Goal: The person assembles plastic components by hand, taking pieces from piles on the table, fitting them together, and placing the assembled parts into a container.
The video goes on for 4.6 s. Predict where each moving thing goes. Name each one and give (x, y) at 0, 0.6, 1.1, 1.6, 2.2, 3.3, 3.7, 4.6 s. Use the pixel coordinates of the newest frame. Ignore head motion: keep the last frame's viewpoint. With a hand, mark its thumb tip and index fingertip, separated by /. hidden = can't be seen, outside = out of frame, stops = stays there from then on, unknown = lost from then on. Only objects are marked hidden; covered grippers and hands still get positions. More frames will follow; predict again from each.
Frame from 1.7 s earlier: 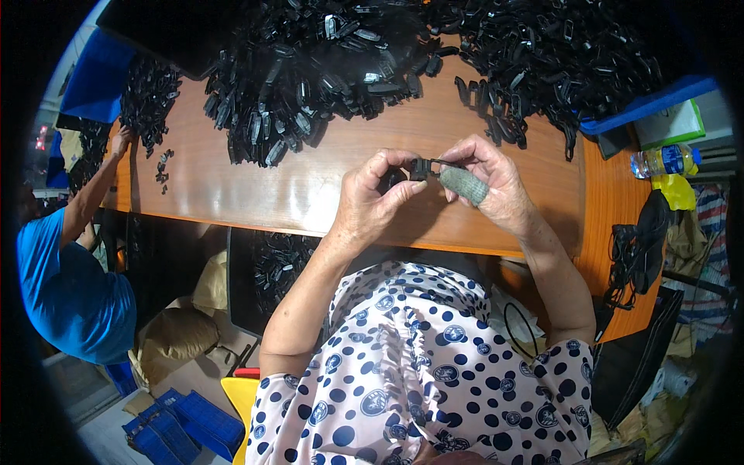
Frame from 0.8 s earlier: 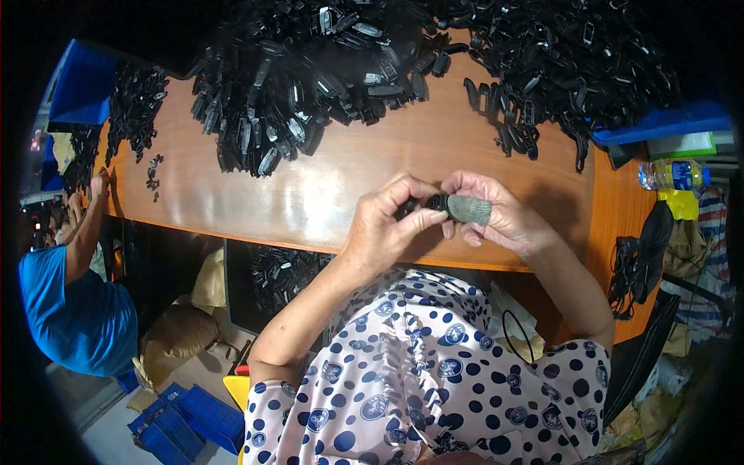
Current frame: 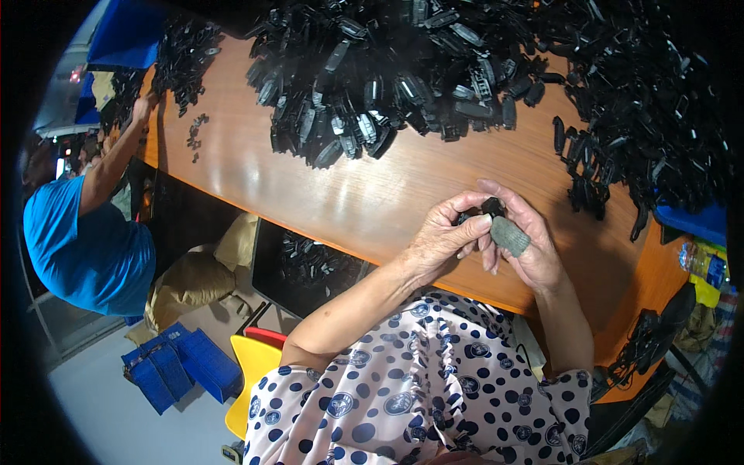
black plastic buckle body: hidden hidden hidden (380, 181) (461, 246) (363, 263) (294, 272) hidden
black plastic loop frame: hidden hidden (536, 148) (501, 212) (483, 263) (377, 272) (303, 276) hidden
left hand: (484, 222)/(489, 207) (325, 164)/(318, 158) (324, 154)/(316, 145) (385, 193)/(377, 173) (462, 260)/(467, 237) (363, 276)/(368, 257) (291, 282)/(305, 258) (261, 227)/(251, 210)
right hand: (495, 231)/(480, 189) (552, 133)/(560, 125) (533, 164)/(531, 145) (503, 221)/(503, 210) (498, 271)/(490, 245) (377, 286)/(366, 236) (296, 291)/(299, 235) (412, 218)/(418, 184)

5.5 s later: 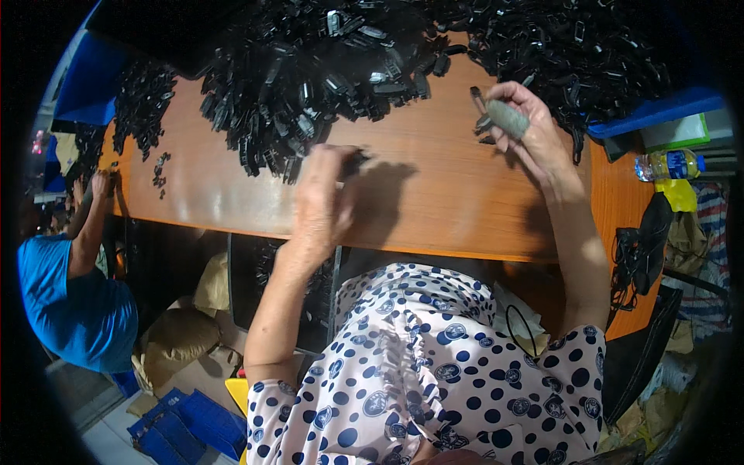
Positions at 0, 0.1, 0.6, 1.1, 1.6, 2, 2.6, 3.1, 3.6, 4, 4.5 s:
black plastic buckle body: (352, 164) (393, 176) (413, 189) (417, 201) (403, 215) (368, 201) hidden hidden hidden hidden hidden
black plastic loop frame: (482, 126) (463, 141) (448, 188) (438, 201) (417, 213) (376, 202) hidden hidden hidden hidden hidden
black plastic buckle body: hidden hidden hidden hidden hidden hidden hidden (296, 162) (407, 186) (400, 195) (398, 206)
black plastic loop frame: hidden hidden (479, 101) (479, 101) (479, 101) (479, 101) (469, 121) (460, 139) (431, 180) (422, 191) (418, 204)
left hand: (347, 174)/(354, 150) (389, 189)/(390, 167) (429, 202)/(423, 174) (421, 210)/(419, 179) (413, 229)/(405, 211) (375, 210)/(385, 191) (295, 172)/(286, 167) (299, 171)/(289, 165) (411, 199)/(409, 177) (419, 207)/(411, 182) (402, 216)/(401, 187)
right hand: (490, 109)/(484, 92) (480, 140)/(476, 120) (470, 194)/(458, 175) (450, 203)/(442, 189) (416, 197)/(409, 205) (380, 205)/(360, 189) (481, 97)/(478, 81) (471, 144)/(469, 135) (447, 186)/(444, 169) (434, 198)/(431, 179) (427, 206)/(421, 190)

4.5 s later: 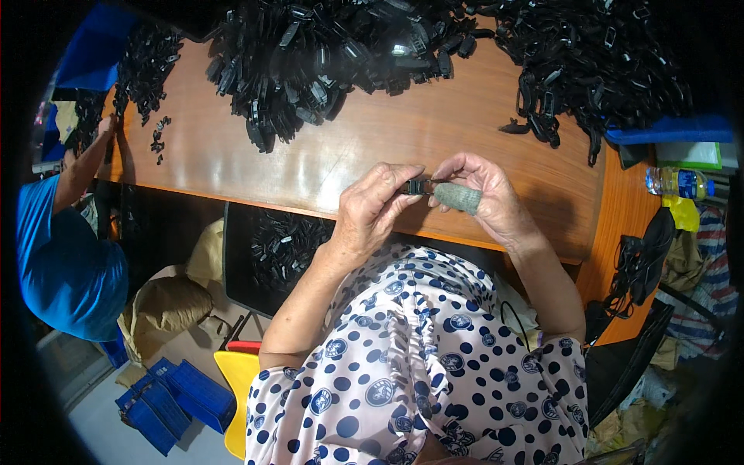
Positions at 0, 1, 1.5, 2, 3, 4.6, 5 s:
black plastic buckle body: (413, 186) (397, 248) (373, 242) (335, 260) hidden hidden hidden
black plastic loop frame: (434, 186) (418, 244) (397, 247) (348, 257) hidden hidden hidden
black plastic buckle body: hidden hidden hidden hidden hidden (379, 208) (396, 235)
black plastic loop frame: hidden hidden hidden hidden (524, 120) (393, 211) (411, 233)
left hand: (416, 197)/(418, 167) (400, 259)/(393, 242) (383, 257)/(382, 236) (338, 268)/(350, 253) (291, 147)/(282, 140) (379, 220)/(362, 217) (398, 248)/(394, 225)
right hand: (444, 189)/(438, 172) (423, 248)/(420, 249) (393, 258)/(382, 241) (343, 277)/(333, 267) (532, 130)/(530, 118) (401, 210)/(399, 198) (419, 238)/(416, 226)

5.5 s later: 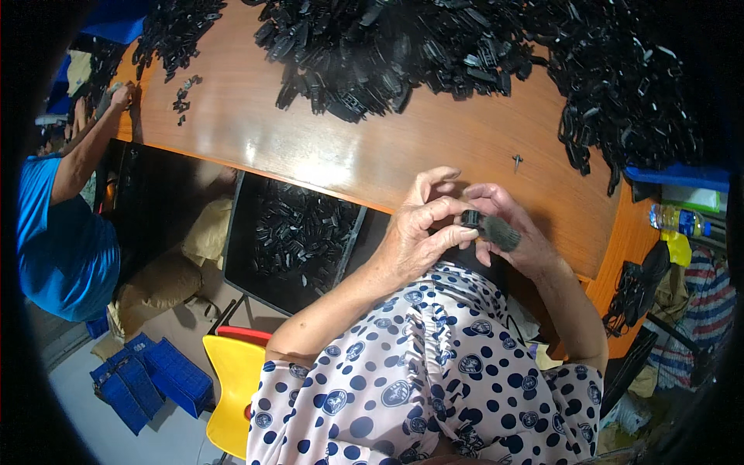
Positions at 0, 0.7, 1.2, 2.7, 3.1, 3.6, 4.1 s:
small black plastic pin: (517, 162) (520, 158) (381, 178) (381, 178) (381, 178) (381, 178) hidden
black plastic buckle body: hidden hidden hidden (481, 222) (470, 244) (455, 212) hidden
black plastic loop frame: hidden hidden hidden (502, 228) (481, 244) (469, 217) hidden
left hand: (473, 236)/(473, 213) (336, 134)/(338, 116) (325, 129)/(321, 118) (477, 233)/(481, 211) (471, 255)/(471, 236) (466, 223)/(468, 207) (372, 195)/(364, 184)
right hand: (476, 231)/(468, 192) (510, 175)/(515, 145) (575, 152)/(583, 146) (506, 234)/(507, 216) (486, 239)/(483, 232) (458, 244)/(457, 178) (549, 170)/(561, 153)

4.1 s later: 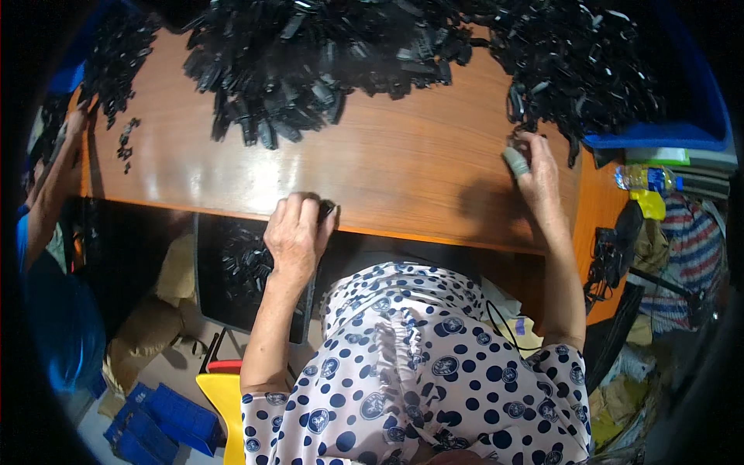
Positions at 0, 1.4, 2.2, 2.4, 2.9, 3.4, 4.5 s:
black plastic buckle body: hidden (415, 199) (444, 230) (455, 207) (426, 201) (448, 205) hidden
black plastic loop frame: (517, 143) (443, 206) (459, 228) (464, 221) (436, 207) (460, 210) hidden
left hand: (326, 213)/(316, 204) (415, 212)/(414, 189) (453, 243)/(445, 226) (455, 221)/(454, 203) (426, 202)/(432, 197) (453, 208)/(456, 200) (422, 194)/(421, 189)
right hand: (508, 156)/(518, 137) (456, 211)/(442, 196) (457, 225)/(448, 214) (461, 231)/(434, 177) (432, 219)/(424, 174) (455, 224)/(450, 176) (524, 164)/(523, 154)

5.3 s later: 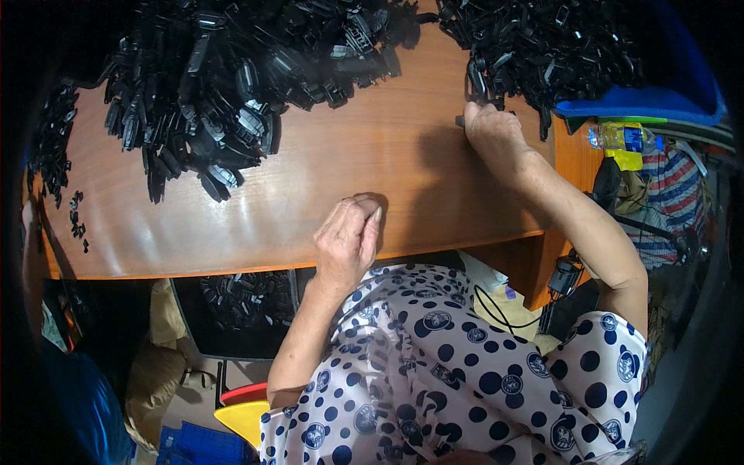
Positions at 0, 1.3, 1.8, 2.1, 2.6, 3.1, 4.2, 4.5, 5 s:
black plastic buckle body: hidden (213, 177) (267, 201) (345, 240) (359, 248) (365, 277) (349, 322) (354, 334) hidden
black plastic loop frame: hidden (502, 121) (501, 123) (395, 229) (386, 259) (381, 285) (361, 340) (366, 342) hidden
left hand: (376, 209)/(374, 207) (221, 184)/(201, 178) (279, 222)/(262, 192) (358, 252)/(342, 233) (365, 263)/(351, 244) (372, 285)/(357, 270) (357, 330)/(348, 308) (366, 341)/(358, 310) (220, 309)/(203, 304)
right hand: (491, 126)/(487, 118) (513, 132)/(512, 114) (491, 136)/(488, 112) (415, 233)/(405, 214) (395, 261)/(387, 247) (381, 264)/(378, 266) (390, 364)/(321, 309) (374, 348)/(337, 324) (398, 245)/(387, 217)

